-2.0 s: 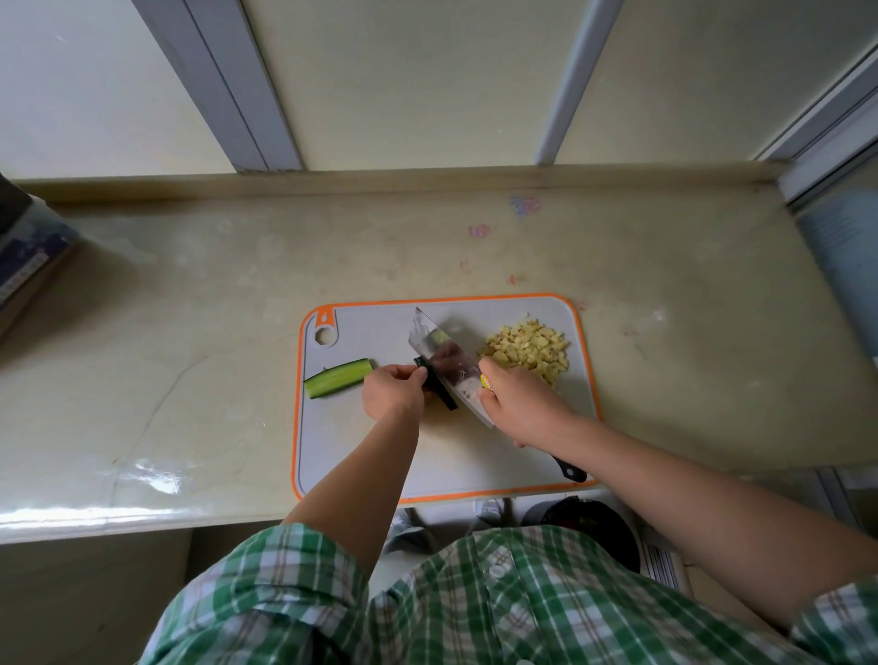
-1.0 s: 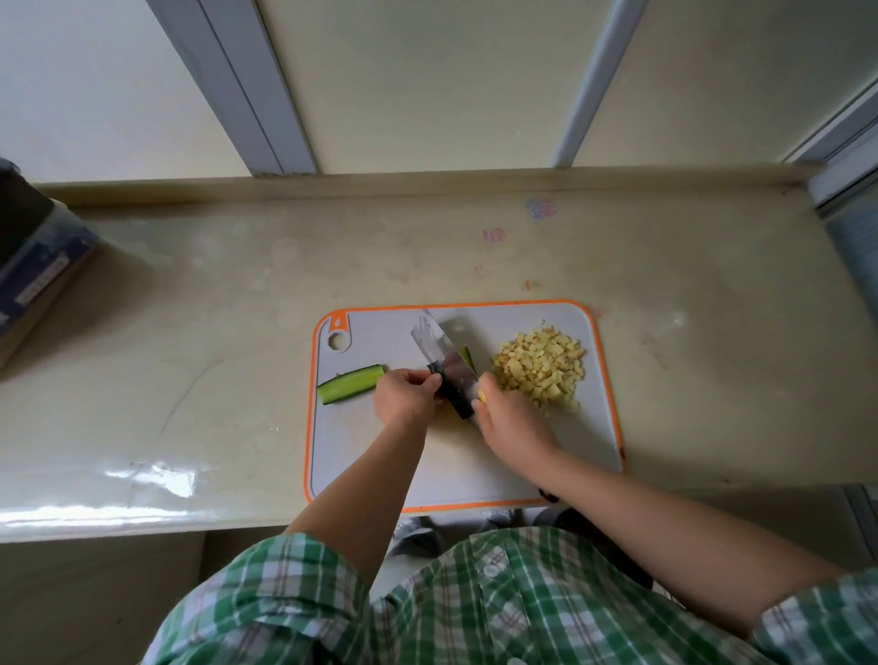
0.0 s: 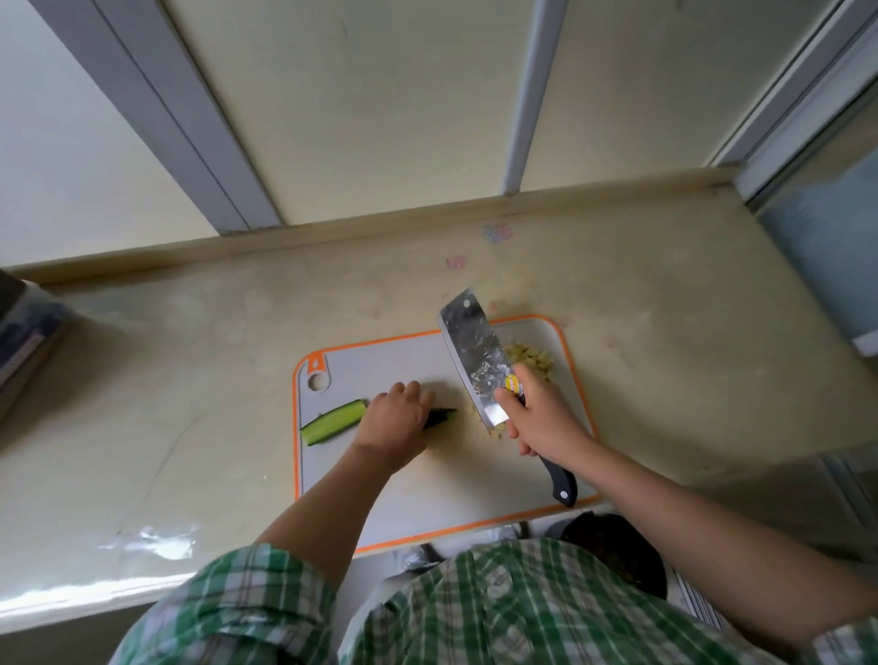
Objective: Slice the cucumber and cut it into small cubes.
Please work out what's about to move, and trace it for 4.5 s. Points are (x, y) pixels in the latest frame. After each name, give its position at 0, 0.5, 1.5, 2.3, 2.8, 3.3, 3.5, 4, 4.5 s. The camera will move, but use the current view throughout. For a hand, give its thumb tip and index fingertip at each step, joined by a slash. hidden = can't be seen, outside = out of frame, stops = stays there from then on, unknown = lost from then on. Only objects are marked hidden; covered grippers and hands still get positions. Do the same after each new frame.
steel cleaver with black handle: (481, 361) (466, 397) (471, 398) (473, 401) (475, 406) (480, 406) (484, 412) (484, 418) (485, 431)
left hand: (417, 425)/(423, 401) (432, 469)/(427, 421) (405, 418)/(403, 398) (415, 433)/(412, 426) (425, 463)/(420, 457) (445, 440)/(429, 448) (443, 442)/(433, 446) (426, 425)/(415, 414) (456, 444)/(448, 443)
right hand: (499, 385)/(498, 378) (489, 419)/(495, 419) (491, 425)/(498, 425) (496, 427)/(500, 423) (497, 430)/(498, 423) (502, 430)/(507, 428) (503, 438)/(508, 435) (505, 447)/(510, 447) (506, 464)/(512, 460)

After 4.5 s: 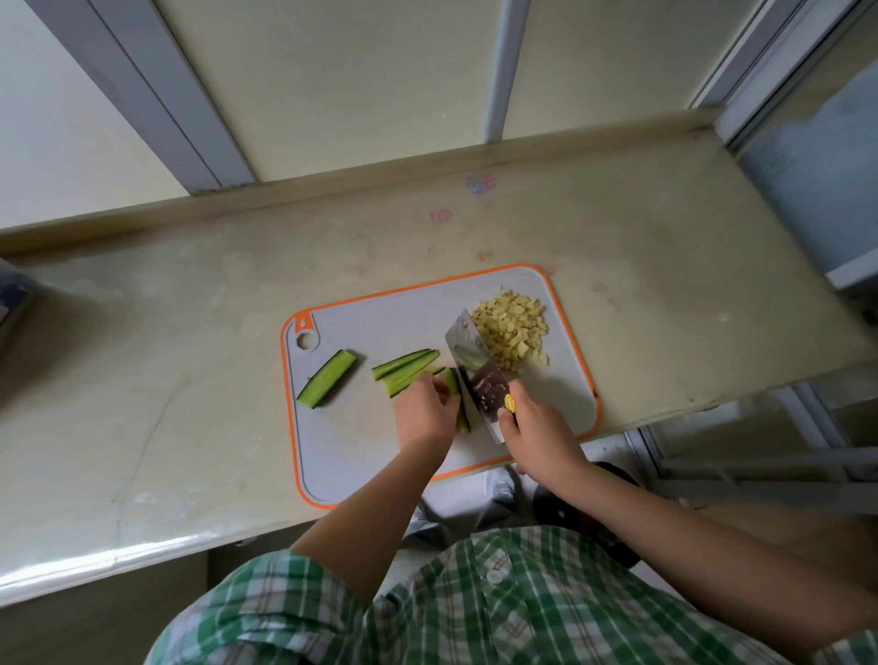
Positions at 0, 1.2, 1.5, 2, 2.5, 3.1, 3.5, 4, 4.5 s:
steel cleaver with black handle: (480, 376) (470, 372) (467, 375) (471, 361) (507, 337) (476, 340) (468, 342) (488, 342) (476, 349)
bunch of cucumber strips: (418, 374) (416, 374) (415, 373) (415, 372) (413, 370) (416, 367) (391, 368) (411, 370) (421, 377)
left hand: (452, 392)/(444, 392) (453, 387)/(452, 390) (453, 389)/(453, 394) (451, 389)/(454, 393) (458, 379)/(442, 383) (423, 385)/(410, 388) (441, 341)/(458, 336) (428, 393)/(436, 381) (433, 401)/(406, 343)
right hand: (502, 405)/(508, 402) (494, 415)/(494, 396) (491, 417)/(490, 399) (491, 396)/(497, 393) (520, 365)/(528, 371) (495, 369)/(500, 367) (486, 365)/(495, 375) (502, 365)/(514, 373) (496, 372)/(503, 377)

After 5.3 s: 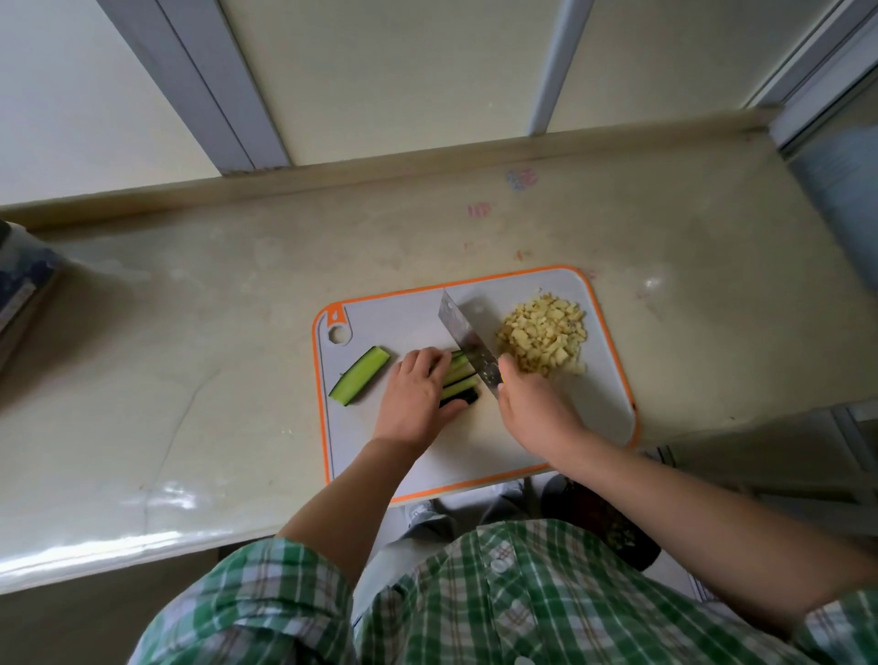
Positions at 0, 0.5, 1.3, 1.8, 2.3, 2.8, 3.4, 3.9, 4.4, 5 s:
steel cleaver with black handle: (473, 348) (472, 337) (468, 333) (461, 349) (463, 344) (457, 352) (461, 355) (454, 357) stops
bunch of cucumber strips: (454, 376) (451, 378) (450, 379) (449, 379) (445, 381) (445, 381) (445, 382) stops
left hand: (463, 401)/(446, 352) (456, 401)/(439, 356) (456, 402)/(438, 356) (455, 404)/(436, 360) (454, 404)/(431, 357) (448, 410)/(429, 363) (441, 412)/(427, 374) (442, 416)/(429, 374) (440, 414)/(425, 369) (441, 413)/(426, 366)
right hand: (499, 381)/(499, 365) (500, 369)/(505, 364) (494, 366)/(499, 365) (488, 388)/(491, 378) (490, 376)/(496, 373) (485, 390)/(488, 378) (490, 387)/(494, 384) (483, 399)/(485, 384) (487, 385)/(490, 379) (478, 394)/(483, 385)

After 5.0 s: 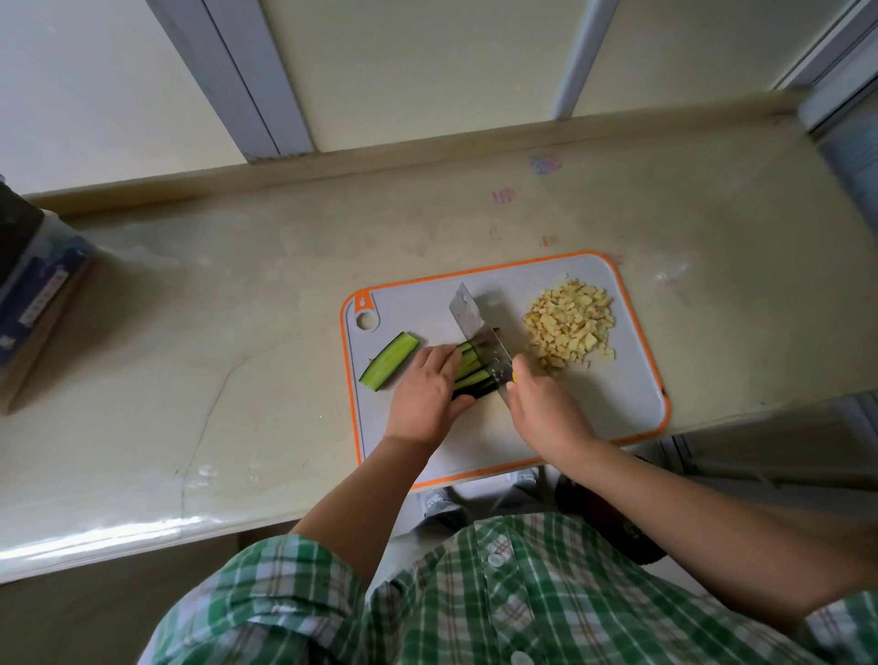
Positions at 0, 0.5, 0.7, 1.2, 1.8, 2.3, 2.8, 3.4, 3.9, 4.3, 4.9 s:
right hand: (509, 379)/(514, 370) (510, 379)/(512, 365) (508, 383)/(508, 364) (511, 374)/(513, 372) (508, 379)/(507, 366) (502, 377)/(508, 366) (507, 387)/(507, 367) (504, 377)/(509, 372) (498, 387)/(498, 363) (502, 377)/(506, 371) (495, 388)/(499, 368)

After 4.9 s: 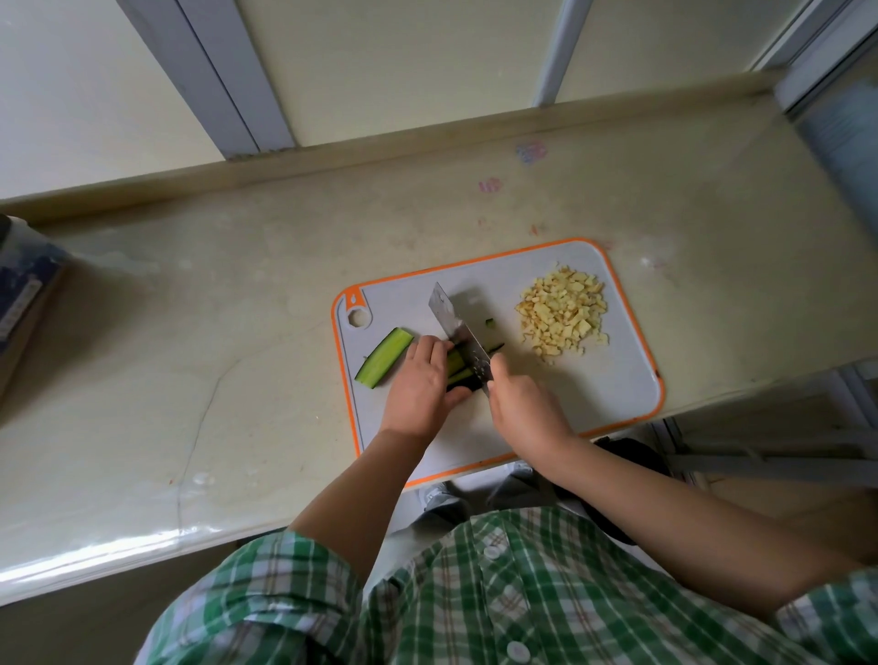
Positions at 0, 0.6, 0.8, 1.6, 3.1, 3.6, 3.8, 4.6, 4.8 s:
steel cleaver with black handle: (464, 339) (466, 340) (460, 340) (460, 342) (457, 341) (468, 330) (524, 284) (538, 314) (508, 331)
left hand: (466, 391)/(447, 348) (465, 389)/(448, 345) (466, 389)/(449, 345) (455, 402)/(438, 360) (457, 392)/(443, 348) (458, 395)/(438, 359) (455, 369)/(444, 350) (476, 343)/(475, 346) (449, 344)/(444, 339)
right hand: (493, 379)/(495, 359) (494, 377)/(495, 365) (492, 382)/(490, 362) (492, 378)/(491, 358) (494, 382)/(488, 357) (496, 361)/(503, 361) (539, 319)/(549, 325) (557, 342)/(562, 347) (528, 358)/(533, 360)

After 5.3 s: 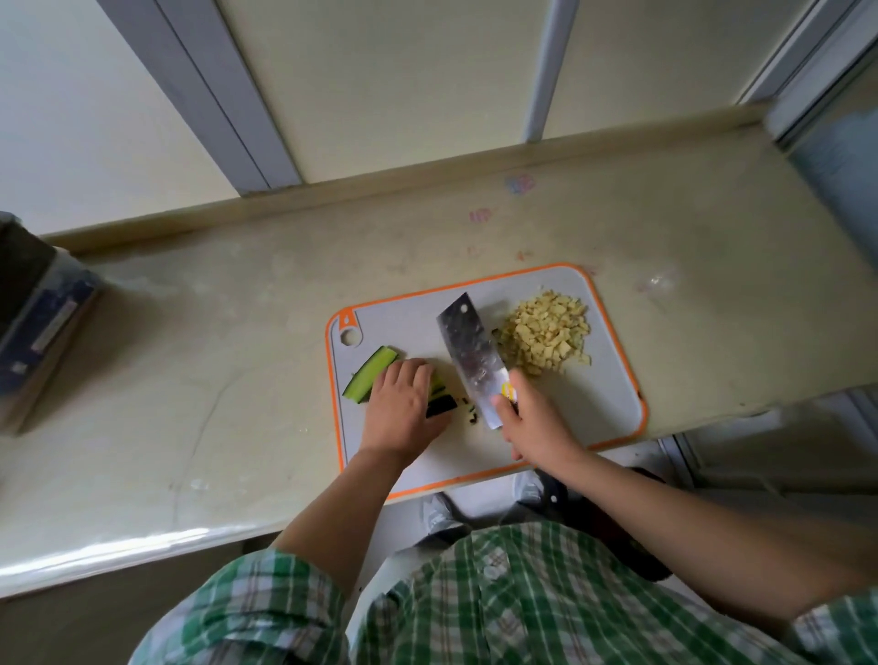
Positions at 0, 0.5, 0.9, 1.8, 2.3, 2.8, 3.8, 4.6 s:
steel cleaver with black handle: (476, 362) (481, 368) (522, 345) (485, 360) (471, 360) (453, 360) stops
left hand: (447, 419)/(427, 377) (444, 415)/(427, 373) (444, 404)/(430, 364) (449, 402)/(447, 363) (450, 402)/(440, 367) (449, 393)/(444, 384) stops
right hand: (498, 394)/(506, 398) (502, 401)/(512, 403) (538, 372)/(545, 375) (508, 385)/(519, 388) (494, 389)/(503, 391) (483, 403)/(481, 383) (484, 395)/(490, 396) (477, 395)/(484, 388)

